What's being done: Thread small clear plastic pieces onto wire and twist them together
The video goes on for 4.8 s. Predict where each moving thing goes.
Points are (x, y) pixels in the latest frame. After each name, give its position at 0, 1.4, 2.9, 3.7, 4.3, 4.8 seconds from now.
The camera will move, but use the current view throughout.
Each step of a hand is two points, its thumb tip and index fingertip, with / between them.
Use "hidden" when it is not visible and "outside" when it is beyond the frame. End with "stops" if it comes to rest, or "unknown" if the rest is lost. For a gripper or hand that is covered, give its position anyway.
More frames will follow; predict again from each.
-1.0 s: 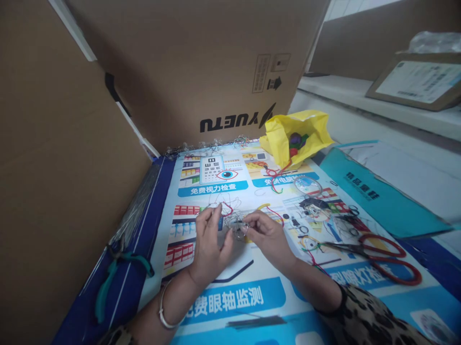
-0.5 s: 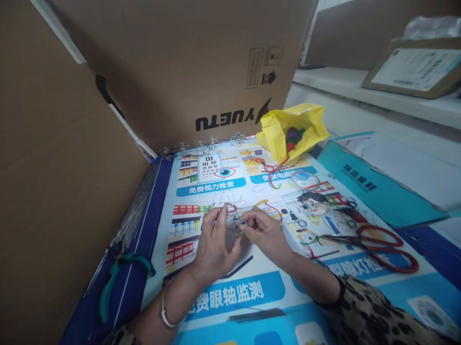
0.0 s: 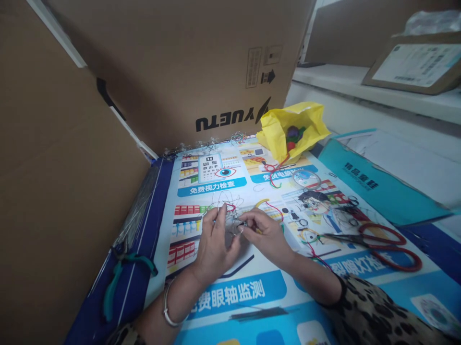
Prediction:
left hand: (235, 233)/(226, 205) (228, 234)/(224, 206) (226, 228)/(224, 208) stops

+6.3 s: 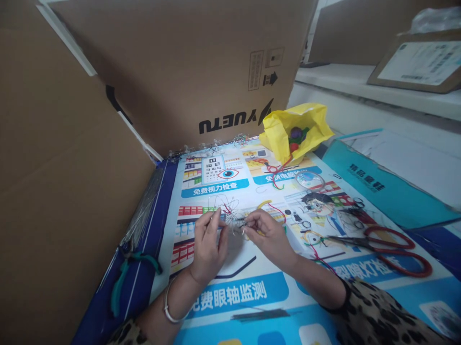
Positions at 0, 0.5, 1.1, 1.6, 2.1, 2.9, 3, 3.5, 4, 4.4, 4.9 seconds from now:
right hand: (245, 228)/(247, 223) (244, 228)/(245, 225) (245, 228)/(246, 223) (245, 228)/(244, 226) (247, 226)/(245, 227) (245, 227)/(243, 227) (245, 228)/(242, 228) (251, 227)/(245, 233) (247, 233)/(233, 223) (242, 238)/(236, 224) (248, 227)/(243, 211)

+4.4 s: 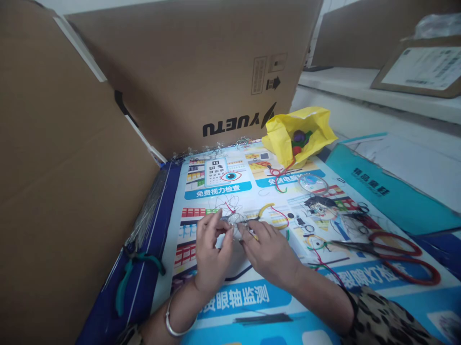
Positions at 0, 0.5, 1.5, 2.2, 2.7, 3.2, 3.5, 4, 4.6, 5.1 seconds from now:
silver wire piece with rings and red tie: (235, 220) (238, 220) (237, 223) (235, 226) (236, 225) (236, 223) (237, 224) (234, 220) (226, 211) (227, 214)
left hand: (228, 229)/(221, 209) (228, 230)/(224, 211) (227, 228)/(224, 210) (228, 231)/(227, 214) (230, 231)/(231, 215) (229, 228)/(231, 212) (226, 224)/(233, 214) (210, 211)/(214, 204) (192, 206)/(199, 199) (189, 212)/(199, 208)
right hand: (245, 241)/(239, 226) (252, 230)/(246, 214) (251, 228)/(253, 233) (244, 243)/(241, 244) (245, 241)/(240, 242) (244, 238)/(242, 242) (247, 233)/(248, 237) (249, 216)/(253, 223) (249, 208)/(251, 212) (252, 212)/(253, 217)

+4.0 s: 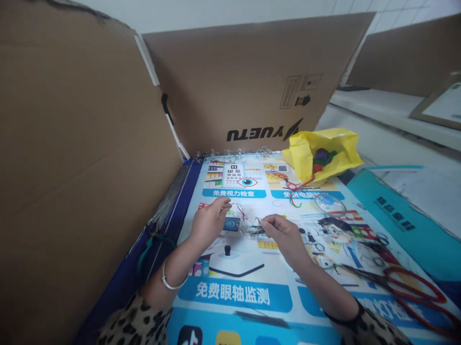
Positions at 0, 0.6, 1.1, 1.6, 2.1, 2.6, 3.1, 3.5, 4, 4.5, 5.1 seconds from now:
silver wire piece with rings and red tie: (248, 222) (242, 212) (246, 214) (249, 213) (254, 211) (256, 209) (256, 205) (248, 205) (243, 204) (241, 211) (239, 207)
left hand: (227, 209)/(231, 204) (213, 201)/(220, 197) (217, 205)/(226, 203) (219, 207)/(227, 203) (219, 205)/(226, 203) (218, 205)/(226, 203) (234, 212)/(231, 204) (239, 214)/(231, 208) (233, 209)/(227, 212) (242, 211)/(240, 215) (244, 217)/(243, 216)
right hand: (262, 222)/(264, 228) (264, 214)/(265, 217) (268, 217)/(268, 222) (271, 216)/(271, 222) (276, 214)/(275, 218) (279, 211)/(279, 215) (276, 207)/(277, 210) (268, 204)/(270, 206) (259, 201)/(262, 206) (243, 214)/(244, 214) (244, 222)/(236, 208)

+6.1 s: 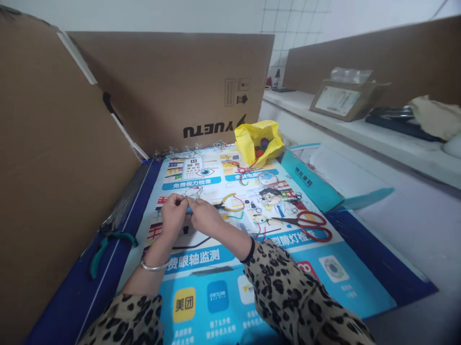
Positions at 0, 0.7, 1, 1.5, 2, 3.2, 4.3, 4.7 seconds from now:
silver wire piece with rings and red tie: (190, 196) (189, 195) (193, 197) (201, 200) (206, 203) (209, 209) stops
short green string: (234, 218) (234, 218) (235, 217) (221, 211) (205, 208) (209, 212) hidden hidden
left hand: (185, 200)/(184, 201) (186, 198)/(181, 199) (191, 199)/(185, 196) (196, 203)/(193, 200) (197, 205)/(195, 202) (205, 212)/(208, 209) (205, 213)/(211, 210) (204, 209)/(208, 208)
right hand: (194, 215)/(186, 199) (237, 206)/(239, 214) (239, 222)/(239, 223) (223, 211)/(224, 213) (209, 208)/(206, 209) (214, 207)/(209, 209) stops

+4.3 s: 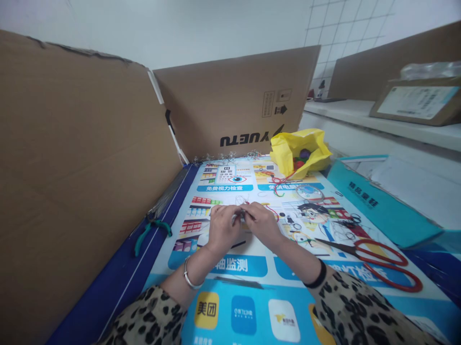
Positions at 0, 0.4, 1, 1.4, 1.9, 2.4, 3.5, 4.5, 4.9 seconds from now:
silver wire piece with rings and red tie: (241, 214) (241, 213) (241, 215) (243, 215) (241, 218) (239, 215) (238, 217) (239, 223) (240, 225)
left hand: (236, 216)/(243, 214) (236, 211)/(240, 211) (238, 216)/(242, 216) (240, 217)/(243, 222) (238, 216)/(239, 222) (233, 214)/(233, 218) (236, 210)/(237, 209) (236, 215)/(234, 213) (239, 217)/(233, 215)
right hand: (247, 212)/(238, 208) (248, 211)/(240, 210) (248, 212)/(241, 213) (249, 213)/(243, 213) (247, 214)/(241, 216) (245, 211)/(239, 206) (243, 209)/(248, 214) (243, 210)/(236, 211) (243, 212)/(239, 217)

